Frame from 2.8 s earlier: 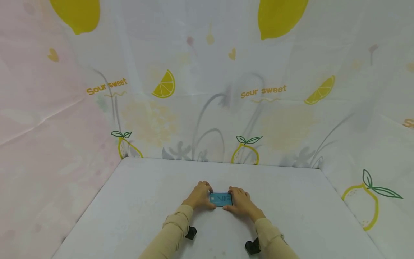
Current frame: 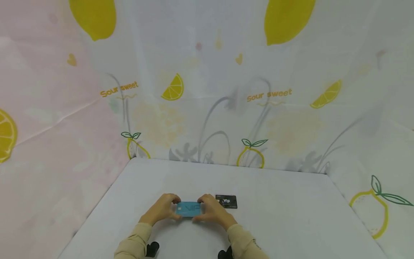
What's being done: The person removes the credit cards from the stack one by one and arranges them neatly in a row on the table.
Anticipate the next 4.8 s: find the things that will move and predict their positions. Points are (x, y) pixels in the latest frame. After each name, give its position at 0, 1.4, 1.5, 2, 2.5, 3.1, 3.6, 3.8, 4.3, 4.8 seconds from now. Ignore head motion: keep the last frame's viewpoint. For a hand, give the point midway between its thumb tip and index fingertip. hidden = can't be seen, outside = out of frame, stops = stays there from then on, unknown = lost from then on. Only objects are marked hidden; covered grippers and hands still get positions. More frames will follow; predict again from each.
blue VIP card: (189, 209) (172, 213) (172, 214) (170, 214) stops
left hand: (177, 211) (161, 215) (161, 215) (159, 216) (157, 217) (157, 218) (158, 217) (158, 217) (175, 205) (195, 200)
right hand: (191, 212) (175, 217) (175, 217) (173, 217) (171, 217) (171, 217) (171, 217) (171, 217) (190, 203) (207, 200)

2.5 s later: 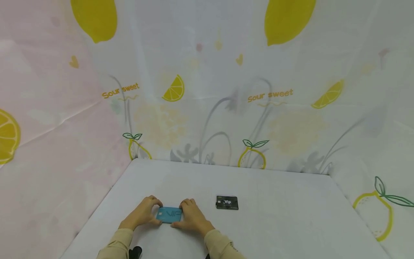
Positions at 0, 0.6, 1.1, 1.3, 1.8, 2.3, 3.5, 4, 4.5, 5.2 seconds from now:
left hand: (158, 217) (158, 218) (158, 218) (159, 218) (176, 206) (196, 201) (211, 200) (212, 201) (214, 204) (215, 203)
right hand: (172, 218) (172, 218) (172, 218) (172, 218) (191, 204) (208, 201) (229, 200) (228, 202) stops

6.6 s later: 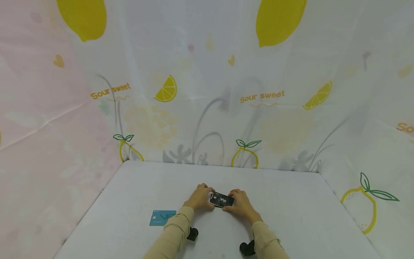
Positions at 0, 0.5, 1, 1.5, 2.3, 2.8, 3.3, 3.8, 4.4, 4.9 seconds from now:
black VIP card: (222, 200) (221, 200) (221, 200) (220, 199) (220, 202) (220, 202) (217, 204) (214, 204) (202, 206) (195, 210)
left hand: (211, 201) (212, 201) (212, 201) (212, 202) (211, 204) (211, 204) (207, 205) (202, 207) (191, 208) (184, 212)
right hand: (222, 204) (222, 203) (223, 203) (222, 202) (222, 205) (222, 205) (220, 207) (216, 208) (204, 210) (197, 213)

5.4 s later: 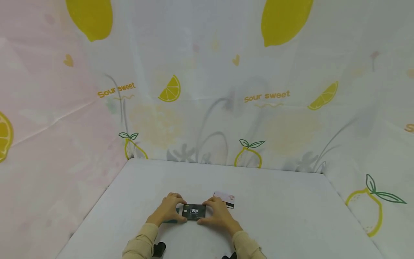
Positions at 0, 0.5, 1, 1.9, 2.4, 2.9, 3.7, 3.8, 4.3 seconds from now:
left hand: (183, 213) (182, 214) (180, 215) (178, 215) (175, 216) (174, 217) (176, 219) stops

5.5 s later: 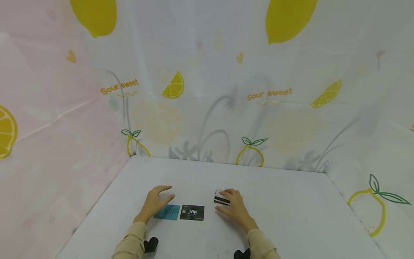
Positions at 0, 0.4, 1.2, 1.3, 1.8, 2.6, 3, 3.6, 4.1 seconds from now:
left hand: (169, 192) (194, 192) (216, 199) (216, 199) (217, 198) (217, 199) (217, 199) (216, 201) (211, 206)
right hand: (214, 201) (228, 202) (228, 202) (228, 202) (227, 201) (227, 200) (227, 201) (227, 204) (225, 208)

